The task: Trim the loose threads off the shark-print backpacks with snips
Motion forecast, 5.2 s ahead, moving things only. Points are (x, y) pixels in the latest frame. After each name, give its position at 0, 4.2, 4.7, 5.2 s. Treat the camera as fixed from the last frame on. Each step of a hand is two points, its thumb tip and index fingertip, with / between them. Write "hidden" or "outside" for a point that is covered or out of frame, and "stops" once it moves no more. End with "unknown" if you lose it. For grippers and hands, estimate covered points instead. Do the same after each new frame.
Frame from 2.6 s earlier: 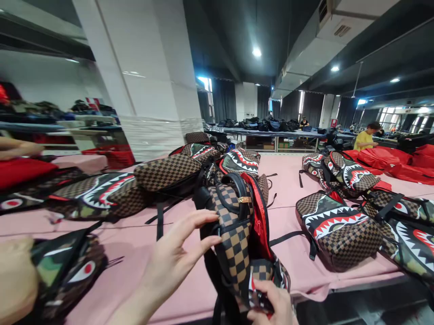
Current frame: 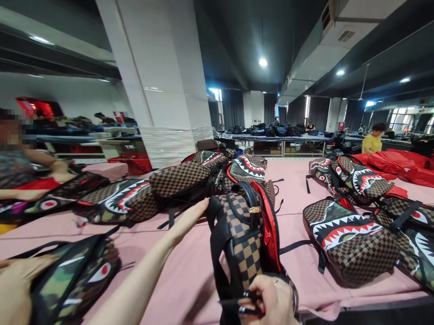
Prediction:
checkered shark-print backpack: (347, 240) (272, 296) (265, 311) (256, 302)
left hand: (210, 197)/(216, 203) outside (199, 324)/(203, 307) outside/(230, 309)

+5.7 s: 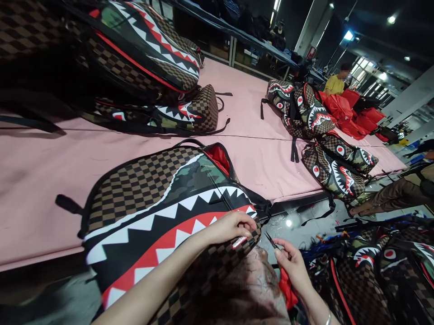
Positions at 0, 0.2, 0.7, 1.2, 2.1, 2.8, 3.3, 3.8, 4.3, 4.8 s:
checkered shark-print backpack: (170, 224) (168, 227) (161, 228) (164, 231) (155, 237) (162, 233) (161, 234) (156, 238) (159, 238) (165, 234)
black thread snips: (273, 243) (265, 247) (261, 240) (260, 250) (245, 252) (260, 226) (263, 224) (246, 236) (258, 220) (263, 221)
left hand: (251, 234)/(256, 233) (253, 231)/(252, 234) (254, 224)/(251, 228) (220, 246)/(231, 236) (215, 252)/(224, 251) (214, 282)/(218, 274) (190, 292)/(196, 281) (191, 299)/(196, 289) (209, 286)/(217, 269) (225, 278)/(241, 259)
right hand: (276, 252)/(273, 244) (267, 249)/(269, 250) (259, 243)/(262, 245) (259, 259)/(261, 253) (247, 259)/(246, 253) (261, 227)/(260, 225) (263, 227)/(261, 225) (251, 235)/(251, 233) (260, 223)/(260, 222) (265, 224)/(265, 223)

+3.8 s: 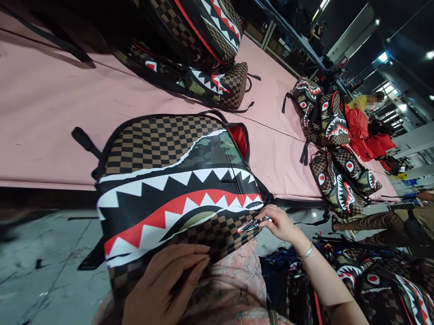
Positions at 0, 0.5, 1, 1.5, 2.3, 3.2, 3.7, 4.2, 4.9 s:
checkered shark-print backpack: (178, 200) (179, 201) (182, 198) (183, 198) (180, 203) (179, 203) (184, 204) (183, 199) (189, 183)
black thread snips: (254, 224) (266, 211) (268, 214) (268, 213) (255, 221) hidden hidden hidden (229, 145)
left hand: (200, 270)/(205, 261) (215, 263)/(225, 248) (228, 258)/(244, 245) (227, 258)/(244, 244) (222, 260)/(243, 245) (223, 258)/(243, 244) (227, 254)/(234, 241) (214, 159)/(211, 157) (213, 139)/(215, 142)
right hand: (260, 224)/(258, 222) (268, 215)/(266, 214) (270, 217)/(270, 217) (270, 216)/(271, 216) (256, 224)/(257, 224) (251, 224)/(251, 225) (257, 201)/(253, 202) (244, 142)/(241, 144) (234, 148)/(231, 147)

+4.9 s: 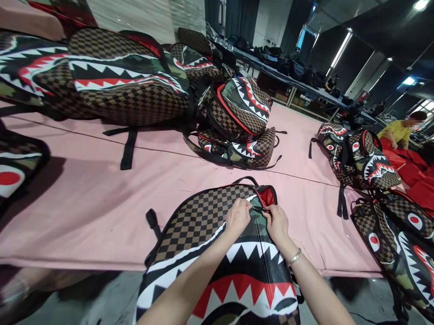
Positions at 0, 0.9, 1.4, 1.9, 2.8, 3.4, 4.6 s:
checkered shark-print backpack: (224, 262) (247, 276) (270, 290) (262, 278) outside (269, 324) (267, 324)
black thread snips: (262, 209) hidden hidden hidden outside outside outside

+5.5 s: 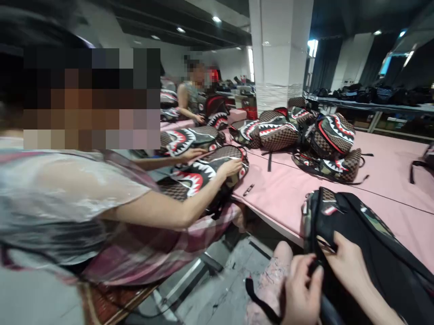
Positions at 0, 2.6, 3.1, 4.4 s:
checkered shark-print backpack: (363, 262) (369, 256) (367, 251) (380, 257)
black thread snips: (327, 244) (335, 264) (326, 318) (335, 278)
left hand: (317, 267)/(316, 254) (304, 316)/(298, 278) (316, 323)/(307, 273) (319, 321)/(317, 317)
right hand: (317, 238)/(317, 241) (334, 268)/(330, 262) outside/(324, 307) (323, 281)/(329, 294)

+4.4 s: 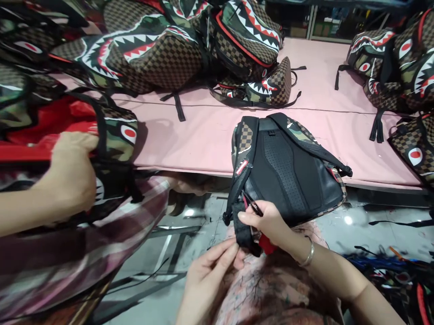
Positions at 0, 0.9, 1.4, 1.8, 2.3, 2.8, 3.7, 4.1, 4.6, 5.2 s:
checkered shark-print backpack: (288, 170) (284, 169) (284, 170) (280, 170) (268, 169) (256, 163) (255, 161) (256, 161) (242, 154) (240, 151)
black thread snips: (254, 205) (241, 226) (240, 226) (268, 203) (249, 160) (248, 168) (253, 158) (253, 157) (247, 148) (239, 141)
left hand: (238, 247)/(242, 241) (236, 241)/(228, 228) (238, 242)/(231, 228) unknown
right hand: (238, 215)/(250, 220) (252, 228)/(244, 222) (251, 228)/(243, 223) (258, 207)/(257, 204) (247, 166)/(248, 162) (245, 174)/(248, 172) (250, 162)/(255, 162) (250, 161)/(256, 161) (245, 152)/(251, 151) (235, 146)/(238, 146)

